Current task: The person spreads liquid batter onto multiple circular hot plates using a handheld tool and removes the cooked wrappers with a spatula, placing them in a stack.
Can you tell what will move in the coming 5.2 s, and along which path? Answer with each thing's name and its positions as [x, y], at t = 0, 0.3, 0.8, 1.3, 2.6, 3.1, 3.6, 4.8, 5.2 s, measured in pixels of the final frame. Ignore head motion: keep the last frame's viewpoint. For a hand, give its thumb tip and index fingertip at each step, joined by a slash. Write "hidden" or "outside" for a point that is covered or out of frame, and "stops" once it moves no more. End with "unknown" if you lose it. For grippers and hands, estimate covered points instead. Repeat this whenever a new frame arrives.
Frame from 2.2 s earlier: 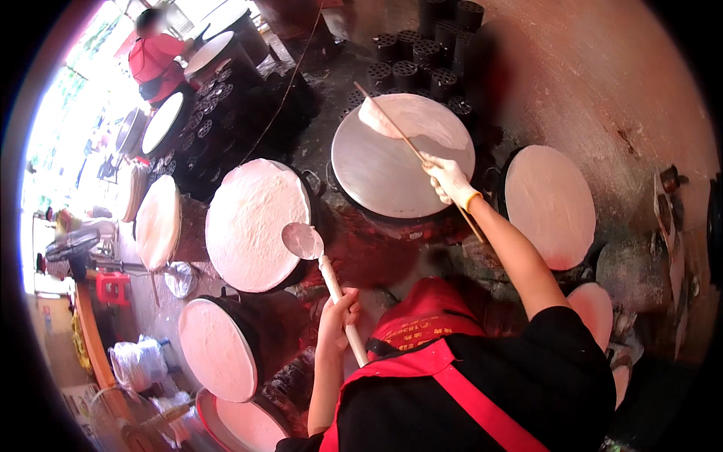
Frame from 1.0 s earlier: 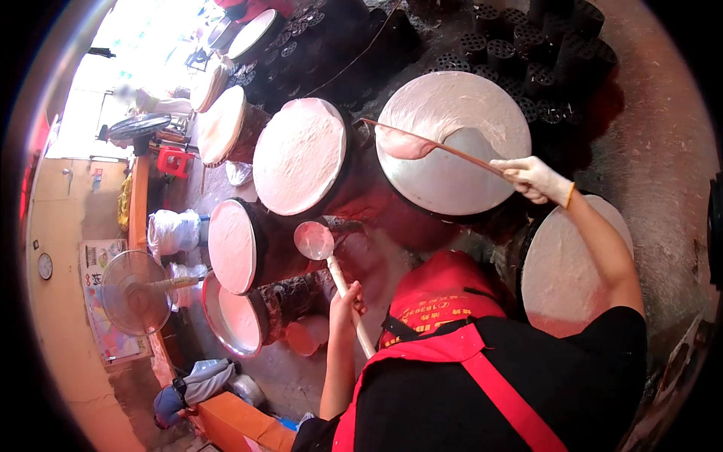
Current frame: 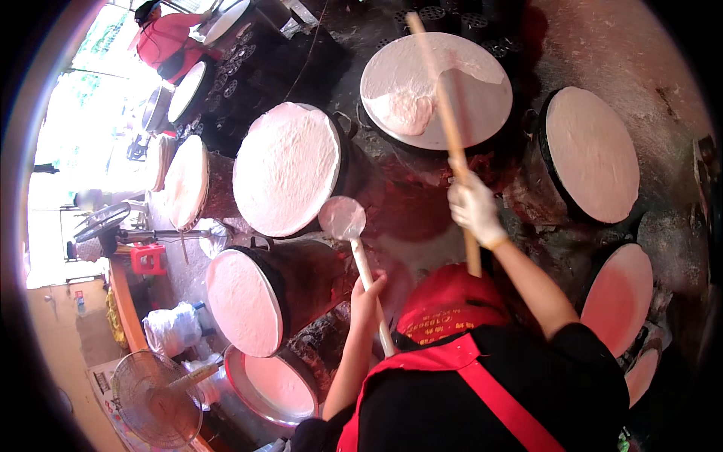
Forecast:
metal ladle with white handle: [363, 266] [345, 302] [366, 291] [403, 259] [420, 234] [415, 155] [408, 160] [353, 294] [317, 335]
long flat wooden spatula: [454, 145] [377, 126] [470, 149] [494, 149] [490, 143] [521, 146] [516, 124] [504, 171] [332, 156]
left hand: [385, 277]/[383, 272] [371, 317]/[367, 309] [388, 304]/[386, 293] [428, 274]/[423, 265] [427, 237]/[431, 238] [423, 151]/[423, 159] [420, 153]/[423, 156] [362, 294]/[363, 297] [321, 335]/[325, 331]
right hand: [465, 174]/[453, 164] [374, 131]/[373, 126] [467, 152]/[466, 140] [499, 162]/[491, 150] [495, 153]/[493, 138] [518, 167]/[515, 152] [517, 135]/[512, 123] [538, 214]/[533, 190] [381, 176]/[388, 169]

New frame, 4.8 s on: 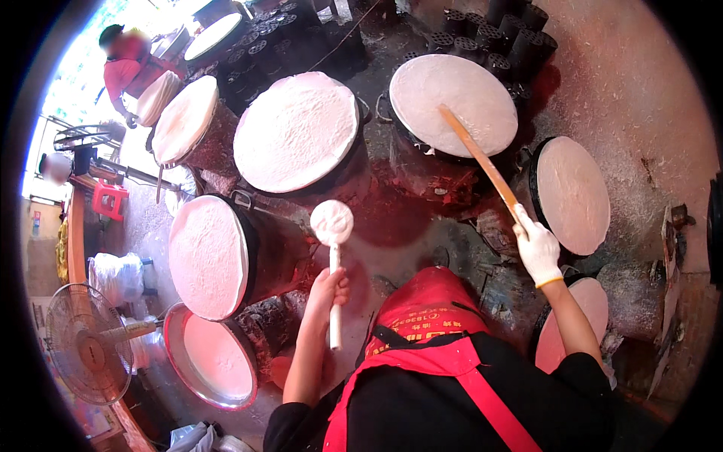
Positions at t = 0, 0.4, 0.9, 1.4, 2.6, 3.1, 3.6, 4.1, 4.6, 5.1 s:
metal ladle with white handle: [334, 266] [288, 300] [242, 297] [211, 286] [172, 245] [298, 113] [275, 96] [270, 213] [270, 259] [287, 273]
long flat wooden spatula: [500, 185] [354, 129] [302, 66] hidden [217, 129] [397, 120] [350, 114] [316, 117] [337, 127] [351, 105]
thin round wrapper: [296, 132] [296, 132] [316, 143] [269, 79] [191, 116] stops
left hand: [344, 268]/[343, 272] [293, 300]/[297, 297] [240, 306]/[252, 290] [209, 287]/[218, 275] [174, 247]/[181, 239] [305, 120]/[294, 121] [280, 96]/[272, 99] [272, 212]/[282, 215] [283, 260]/[287, 268] [300, 262]/[303, 263]
right hand: [522, 228]/[522, 207] [395, 159]/[401, 156] [327, 74]/[335, 75] [217, 23]/[228, 20] [266, 134]/[255, 128] [428, 141]/[415, 129] [358, 128]/[355, 116] [313, 122]/[317, 112] [343, 136]/[339, 128] [360, 116]/[350, 112]

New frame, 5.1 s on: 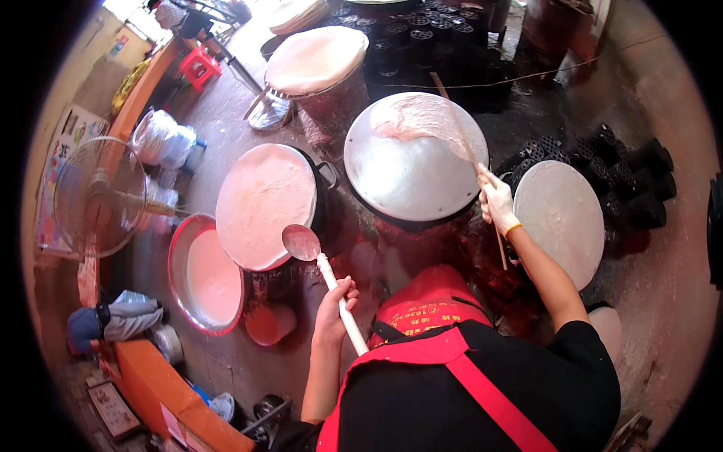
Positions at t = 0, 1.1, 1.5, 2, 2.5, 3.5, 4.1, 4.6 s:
metal ladle with white handle: [330, 280] [340, 323] [327, 276] [283, 299] [288, 314] [356, 291] [342, 283] [346, 278]
long flat wooden spatula: [476, 165] [430, 165] [455, 181] [363, 196] [417, 225] [482, 191] [430, 197] [466, 188]
left hand: [347, 279]/[348, 280] [359, 319]/[356, 320] [344, 282]/[342, 280] [301, 311]/[300, 310] [304, 327]/[303, 324] [360, 296]/[367, 295] [344, 285]/[353, 285] [349, 279]/[355, 283]
right hand: [477, 182]/[471, 170] [466, 172]/[454, 167] [479, 210]/[471, 202] [367, 218]/[365, 204] [416, 236]/[424, 222] [489, 201]/[483, 190] [437, 210]/[438, 196] [462, 203]/[463, 189]

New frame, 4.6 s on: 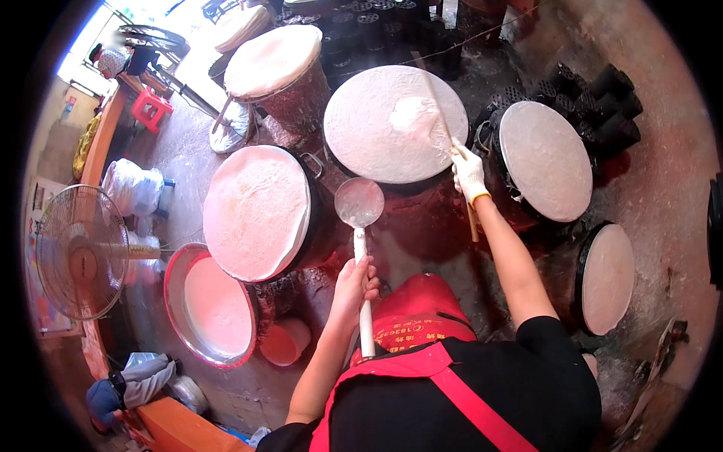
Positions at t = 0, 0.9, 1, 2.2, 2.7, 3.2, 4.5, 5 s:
metal ladle with white handle: [361, 257] [363, 185] [354, 209] [268, 393] [232, 358] [224, 341] [221, 335] [188, 328]
long flat wooden spatula: [451, 142] [461, 169] [419, 212] [278, 287] outside [343, 39] [212, 308] [225, 326]
thin round wrapper: [256, 212] [256, 212] [256, 212] [256, 212] [224, 68] [288, 65] [265, 64] [265, 64]
left hand: [366, 256]/[372, 260] [366, 177]/[377, 180] [358, 204]/[367, 207] [263, 391]/[270, 386] [230, 364]/[233, 358] [217, 347]/[224, 333] [225, 335]/[220, 329] [182, 327]/[187, 323]
right hand: [451, 157]/[448, 145] [460, 188]/[457, 175] [441, 226]/[439, 209] [291, 249]/[291, 246] [234, 6]/[245, 7] [331, 47]/[334, 53] [238, 311]/[221, 301] [264, 340]/[241, 327]

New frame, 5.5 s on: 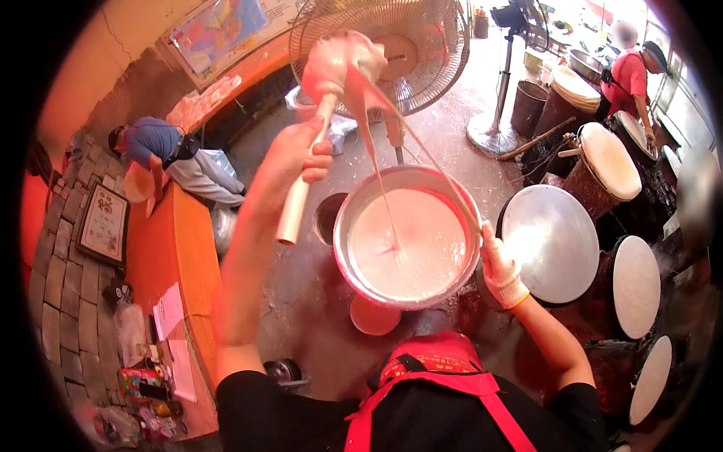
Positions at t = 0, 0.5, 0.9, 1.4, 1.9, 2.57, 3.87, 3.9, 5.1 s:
metal ladle with white handle: [319, 127] [414, 164] [560, 210] [564, 236] [534, 203] [444, 265] [439, 336] [439, 338] [390, 312]
long flat wooden spatula: [463, 203] [526, 224] [601, 234] [573, 288] [564, 285] [570, 289] [560, 243] [558, 247] [501, 242]
left hand: [322, 119]/[326, 130] [413, 156]/[422, 169] [560, 220]/[553, 204] [569, 242]/[562, 235] [531, 208]/[535, 218] [453, 278]/[453, 287] [438, 332]/[445, 339] [438, 335]/[445, 341] [394, 315]/[396, 320]
right hand: [486, 251]/[486, 224] [533, 284]/[540, 260] [598, 271]/[605, 244] [560, 325]/[571, 310] [559, 300]/[567, 289] [564, 293]/[569, 284] [575, 258]/[568, 250] [572, 261]/[563, 254] [497, 261]/[502, 249]

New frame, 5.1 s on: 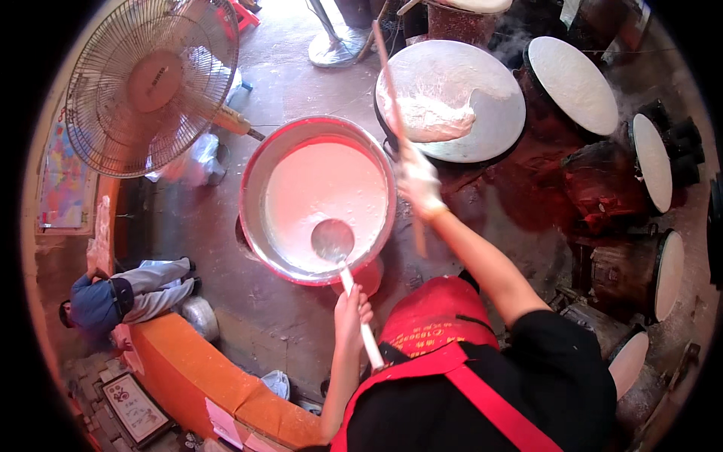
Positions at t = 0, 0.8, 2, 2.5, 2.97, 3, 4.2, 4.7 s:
metal ladle with white handle: [349, 286] [347, 283] [437, 238] [448, 232] [443, 206] [443, 197] [495, 210] [653, 323]
long flat wooden spatula: [400, 136] [430, 169] [481, 141] [509, 150] [509, 151] [516, 152] [570, 274] [603, 374]
left hand: [355, 287]/[361, 288] [356, 284]/[355, 291] [440, 240]/[448, 238] [451, 231]/[456, 234] [447, 201]/[451, 206] [447, 193]/[451, 198] [500, 223]/[492, 220] [650, 319]/[646, 335]
right hand: [410, 158]/[407, 141] [432, 161]/[427, 158] [510, 156]/[499, 142] [515, 169]/[509, 156] [533, 177]/[524, 165] [536, 178]/[528, 165] [544, 307]/[542, 301] [582, 385]/[577, 386]

